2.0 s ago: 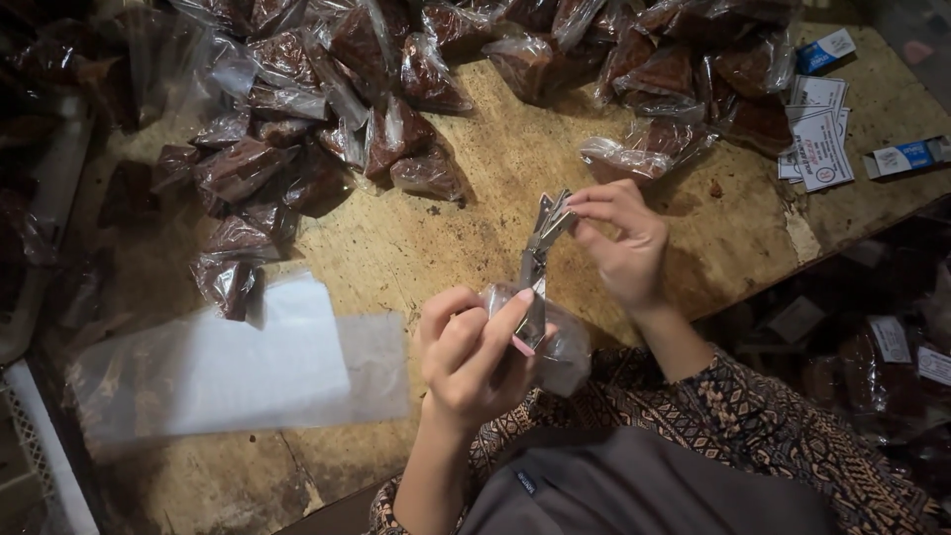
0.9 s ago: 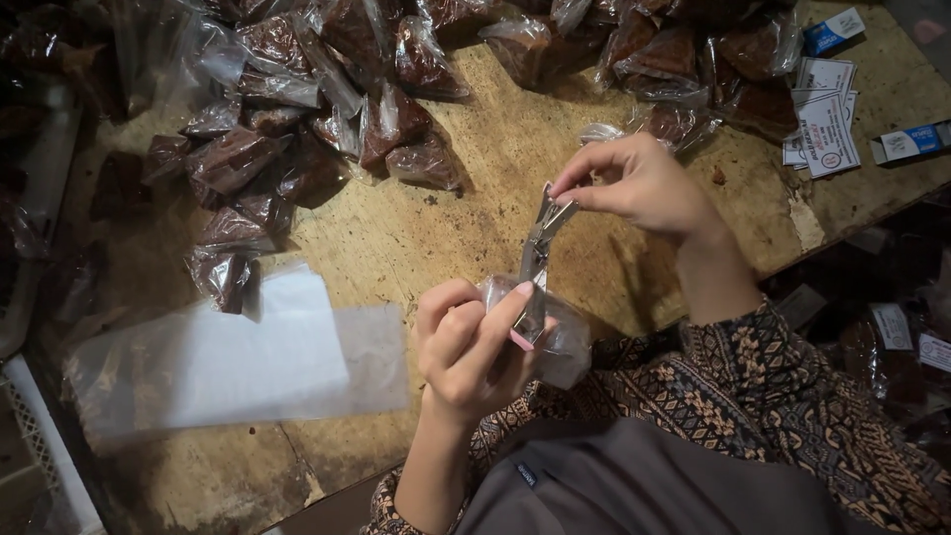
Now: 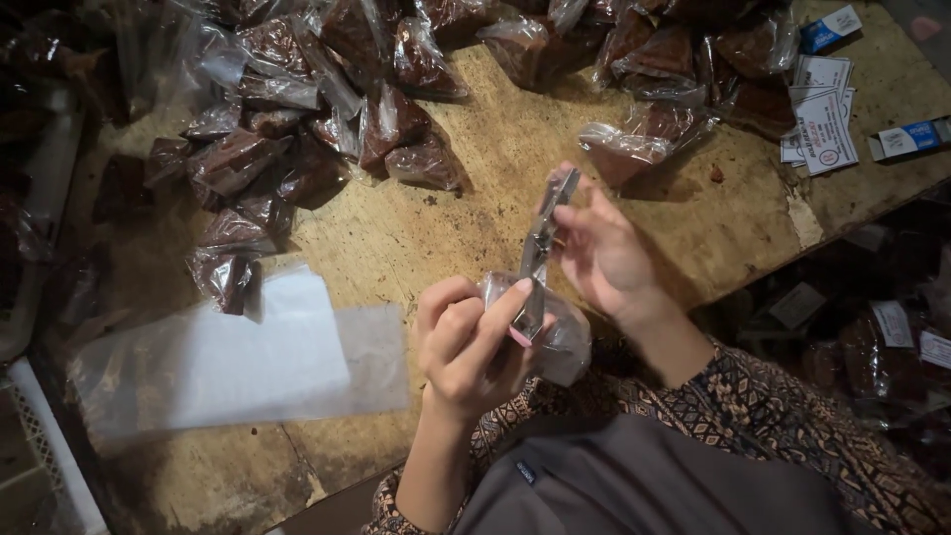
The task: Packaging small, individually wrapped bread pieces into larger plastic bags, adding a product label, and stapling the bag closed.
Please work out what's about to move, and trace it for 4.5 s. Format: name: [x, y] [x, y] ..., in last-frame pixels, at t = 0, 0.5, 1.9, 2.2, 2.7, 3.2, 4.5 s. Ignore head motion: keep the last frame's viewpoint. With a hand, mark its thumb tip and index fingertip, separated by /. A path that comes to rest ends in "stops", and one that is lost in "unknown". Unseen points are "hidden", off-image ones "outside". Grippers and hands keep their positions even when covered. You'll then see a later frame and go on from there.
small metal stapler with pink tips: [538, 260] [530, 310] [524, 308] [541, 290] [586, 299] [619, 244] [655, 239]
filled clear bag of bread: [551, 336] [546, 341] [523, 336] [521, 342] [545, 328] [561, 322] hidden
left hand: [542, 322]/[529, 288] [542, 332]/[521, 295] [525, 324]/[512, 324] [544, 357]/[491, 297] [559, 379]/[522, 267] [545, 359]/[497, 291] [385, 358]/[370, 343]
right hand: [563, 214]/[561, 172] [596, 325]/[566, 281] [538, 315]/[529, 289] [541, 282]/[553, 274] [657, 281]/[604, 247] [608, 269]/[605, 224] [863, 112]/[866, 91]

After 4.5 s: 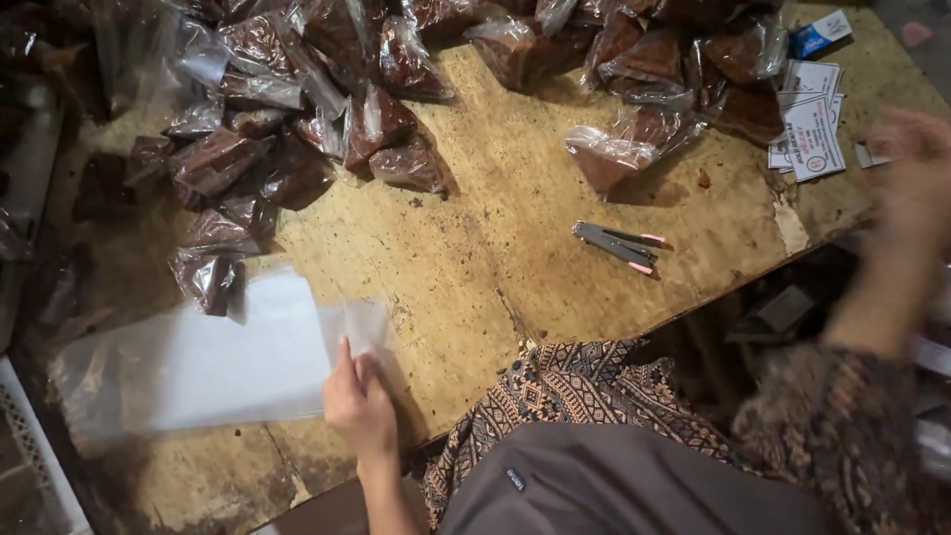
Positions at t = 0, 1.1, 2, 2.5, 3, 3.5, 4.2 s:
long clear plastic bag: [238, 361] [204, 374] [215, 378] [280, 368] [306, 359] [324, 293] [260, 273]
wrapped brown bread wedge: [609, 159] [609, 159] [563, 187] [506, 361] [524, 392] [444, 286] [415, 282]
wrapped brown bread wedge: [747, 113] [702, 188] [656, 136] stops
left hand: [368, 358]/[353, 343] [372, 367]/[345, 338] [419, 333]/[418, 334] [465, 348]/[469, 354] [472, 382]/[481, 357] [448, 301]/[456, 271] [465, 286]/[390, 268]
right hand: [848, 114]/[851, 93] [660, 203]/[734, 143] [568, 216]/[555, 182] [537, 351]/[485, 310] [542, 384]/[496, 355] [463, 278]/[450, 256] [632, 72]/[689, 47]

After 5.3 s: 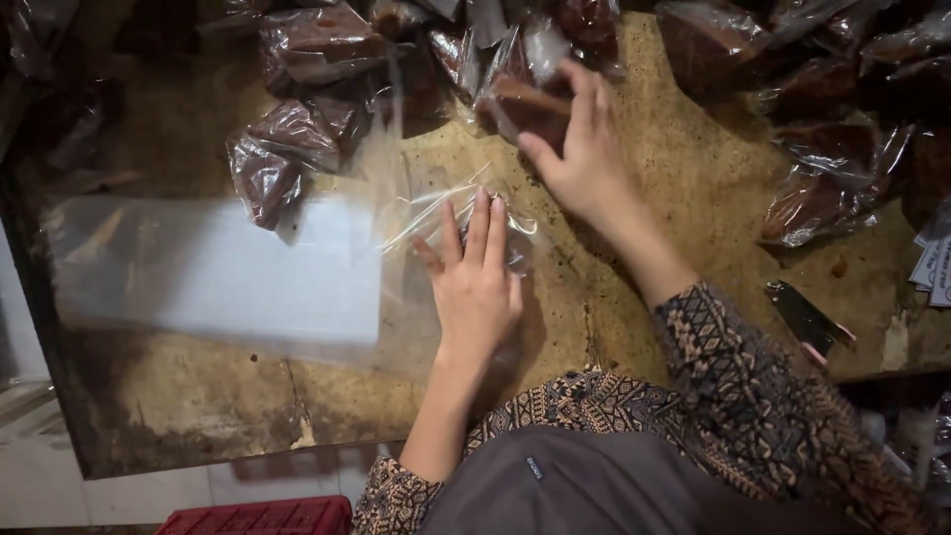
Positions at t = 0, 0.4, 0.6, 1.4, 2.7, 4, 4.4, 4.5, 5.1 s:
long clear plastic bag: [453, 260] [457, 256] [460, 255] [460, 254] [547, 230] [520, 224] [523, 226] [524, 225] [527, 204]
wrapped brown bread wedge: [483, 241] [482, 234] [479, 233] [485, 230] [536, 191] [472, 171] [473, 175] [472, 172] [492, 166]
wrapped brown bread wedge: [528, 113] [609, 208] [647, 269] [586, 302] [586, 223] hidden hidden hidden [524, 199]
wrapped brown bread wedge: [594, 33] [594, 33] [594, 33] [594, 33] [594, 33] [596, 5] [624, 149] [618, 148] [768, 255]
wrapped brown bread wedge: [710, 45] [710, 45] [710, 45] [710, 45] [710, 45] [710, 45] [710, 45] [710, 45] [706, 106]
empty clear plastic bag: [389, 163] [419, 155] [436, 157] [430, 168] [474, 163] [416, 156] [418, 137] [417, 106] [521, 80]
left hand: [506, 266]/[499, 201] [515, 261]/[500, 212] [517, 253]/[505, 209] [527, 249]/[509, 203] [601, 251]/[588, 206] [591, 181]/[525, 103] [579, 139]/[533, 73] [586, 129]/[544, 43] [732, 95]/[718, 76]
right hand: [523, 144]/[549, 78] [608, 230]/[597, 192] [630, 288]/[626, 289] [597, 325]/[599, 297] [564, 236]/[582, 236] [593, 27]/outside [645, 169]/[636, 111] [629, 172]/[637, 125] [772, 280]/[784, 248]

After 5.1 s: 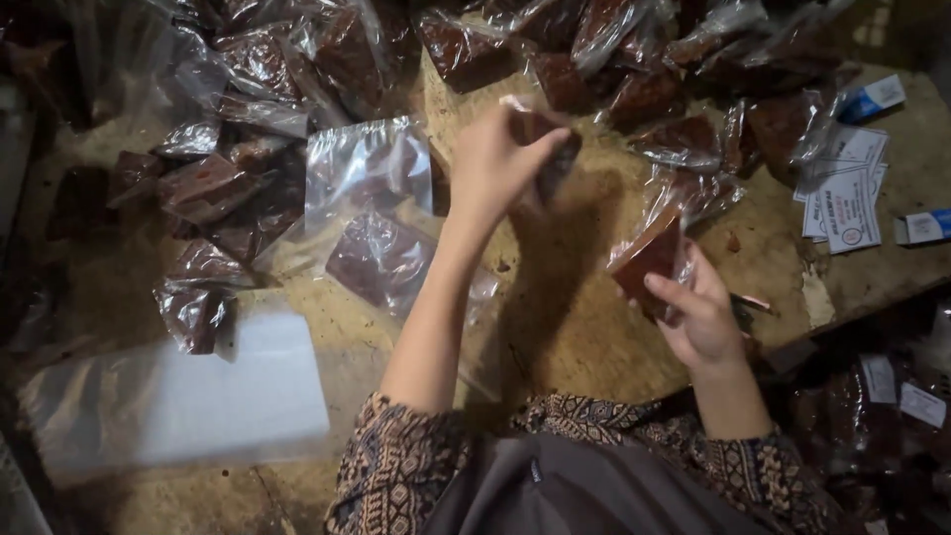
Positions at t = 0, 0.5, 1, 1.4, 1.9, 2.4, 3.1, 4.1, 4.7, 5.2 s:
long clear plastic bag: [409, 275] [409, 275] [403, 285] [411, 282] [432, 297] [406, 301] [394, 299] [372, 277] [376, 287] [402, 292]
wrapped brown bread wedge: [364, 253] [364, 253] [360, 262] [359, 255] [382, 272] [351, 277] [327, 266] [317, 247] [318, 259] [341, 266]
wrapped brown bread wedge: [695, 193] [695, 193] [695, 193] [695, 193] [695, 193] [695, 193] [695, 193] [546, 286] [493, 315] [479, 292]
wrapped brown bread wedge: [404, 270] [404, 270] [402, 275] [400, 266] [420, 279] [385, 290] [360, 279] [356, 258] [358, 266] [379, 271]
wrapped brown bread wedge: [649, 256] [603, 228] [578, 285] [525, 337] [480, 311] [433, 312] [414, 305] hidden hidden hidden
wrapped brown bread wedge: [541, 146] [548, 244] [561, 292] [510, 341] [466, 307] [420, 306] [395, 291] hidden hidden hidden
empty clear plastic bag: [367, 175] [367, 175] [327, 232] [305, 239] [319, 278] [299, 274] [271, 268] [268, 242] [260, 246] [283, 251]
left hand: [549, 136]/[536, 122] [561, 280]/[541, 290] [485, 342]/[480, 333] [457, 315]/[425, 275] [456, 331]/[480, 306] [468, 368]/[462, 318] [414, 328]/[410, 281] [438, 309]/[393, 270] [445, 302]/[431, 267] [457, 310]/[444, 275]
right hand: [651, 280]/[658, 246] [618, 242]/[573, 226] [572, 323]/[565, 280] [530, 377]/[497, 343] [475, 312]/[473, 294] [467, 333]/[451, 297] [842, 142]/[839, 75] [549, 325]/[547, 273] [514, 337]/[491, 299] [472, 317]/[483, 282]

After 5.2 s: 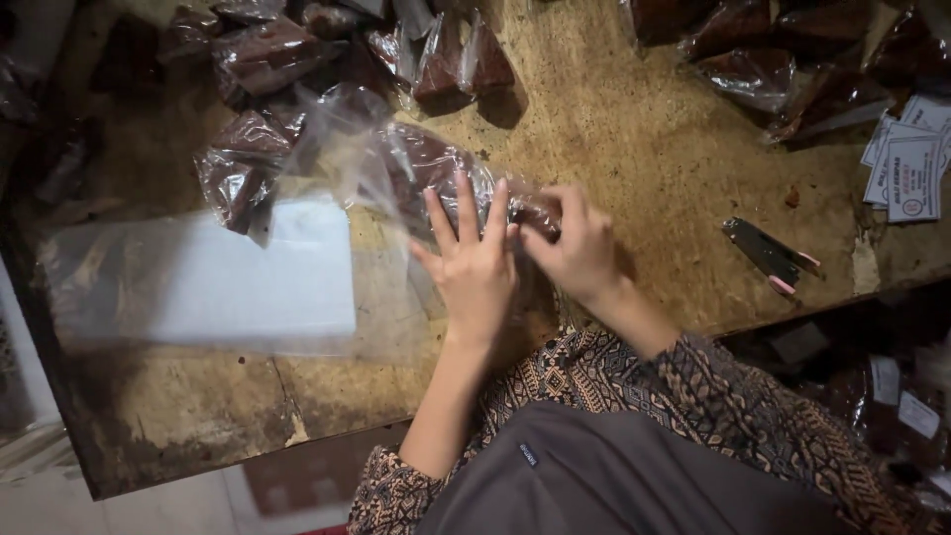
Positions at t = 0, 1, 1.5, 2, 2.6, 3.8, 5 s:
long clear plastic bag: [453, 201] [490, 209] [456, 169] [469, 193] [459, 180] [458, 181] [469, 176]
wrapped brown bread wedge: [398, 160] [403, 153] [374, 115] [358, 136] [343, 124] [357, 123] [367, 115]
wrapped brown bread wedge: [528, 215] [518, 223] [486, 183] [471, 171] hidden [467, 169] [478, 176]
wrapped brown bread wedge: [434, 174] [438, 176] [409, 136] [394, 153] [385, 149] [390, 141] [404, 138]
wrapped brown bread wedge: hidden [488, 207] hidden hidden hidden [437, 162] [449, 164]
wrapped brown bread wedge: hidden [468, 192] hidden hidden hidden [419, 156] [429, 156]
wrapped brown bread wedge: [437, 65] [437, 65] [437, 65] [437, 65] [436, 55] [647, 187] [548, 224]
left hand: [513, 220]/[507, 180] [642, 310]/[636, 229] [525, 167]/[511, 120] [512, 186]/[479, 121] [481, 92]/[502, 41] [604, 267]/[611, 266] [601, 269]/[627, 227]
right hand: [518, 239]/[537, 202] [534, 264]/[535, 263] [497, 228]/[501, 232] [851, 110]/[837, 63] [824, 99]/[856, 50] [640, 221]/[618, 186] [616, 233]/[591, 227]

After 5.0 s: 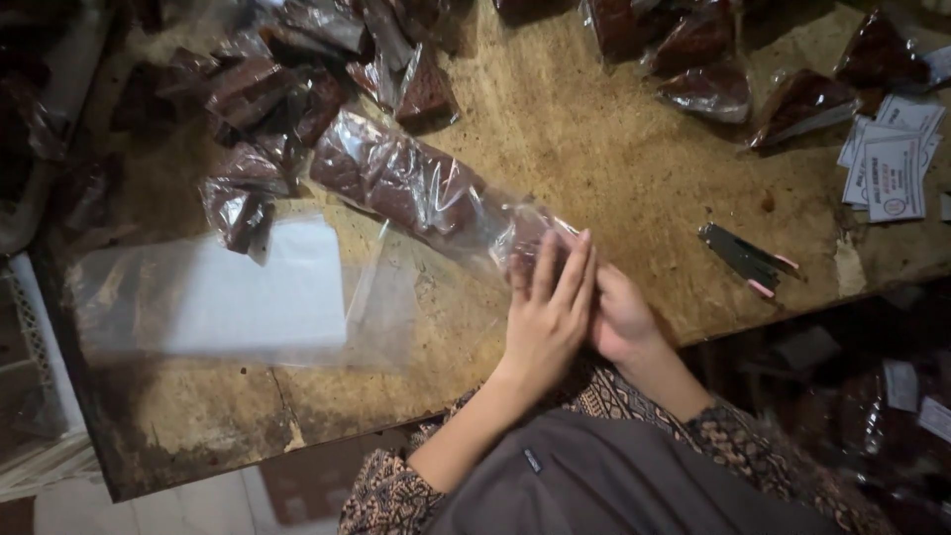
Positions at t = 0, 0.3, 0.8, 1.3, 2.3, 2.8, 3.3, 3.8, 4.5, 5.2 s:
long clear plastic bag: [446, 204] [464, 219] [489, 249] [487, 217] [466, 208] [464, 209] [464, 214] [455, 210] [469, 231] [473, 232]
wrapped brown bread wedge: [345, 155] [369, 170] [387, 193] [389, 168] [361, 159] [359, 162] [358, 160] [361, 158] [393, 184] [396, 187]
wrapped brown bread wedge: [450, 204] [470, 216] [469, 242] [480, 213] [451, 196] [451, 197] [457, 203] [457, 196] [488, 228] [485, 226]
wrapped brown bread wedge: [380, 172] [402, 188] [416, 211] [421, 184] [390, 174] [391, 175] [390, 174] [393, 172] [425, 199] [427, 200]
wrapped brown bread wedge: [425, 193] [444, 208] [452, 232] [460, 204] hidden hidden [437, 190] [437, 187] hidden hidden
wrapped brown bread wedge: [406, 187] [426, 203] [437, 224] [445, 197] hidden hidden [422, 186] hidden hidden hidden
wrapped brown bread wedge: [528, 245] [518, 259] [508, 280] [515, 236] [500, 224] [502, 228] [486, 239] [491, 238] [522, 259] [522, 281]
white printed product label: [895, 178] [895, 178] [895, 178] [895, 178] [887, 189] [900, 180] [921, 192] [590, 268] [523, 281] [513, 255]
empty clear plastic bag: hidden hidden hidden hidden hidden hidden hidden [271, 194] [243, 137] [243, 137]
left hand: [570, 287]/[593, 247] [601, 309]/[617, 290] [634, 329]/[638, 315] [597, 257]/[585, 241] [536, 203]/[506, 153] [536, 207]/[512, 154] [423, 195]/[414, 155] [431, 204]/[421, 164] [469, 245]/[458, 201] [464, 252]/[461, 202]
right hand: [586, 253]/[562, 248] [557, 267]/[540, 250] [524, 300]/[522, 228] [501, 246]/[494, 198] [874, 177]/[906, 147] [941, 151]/[945, 143] [884, 228]/[919, 198] [617, 275]/[613, 272] [538, 286]/[551, 282] [528, 264]/[539, 271]

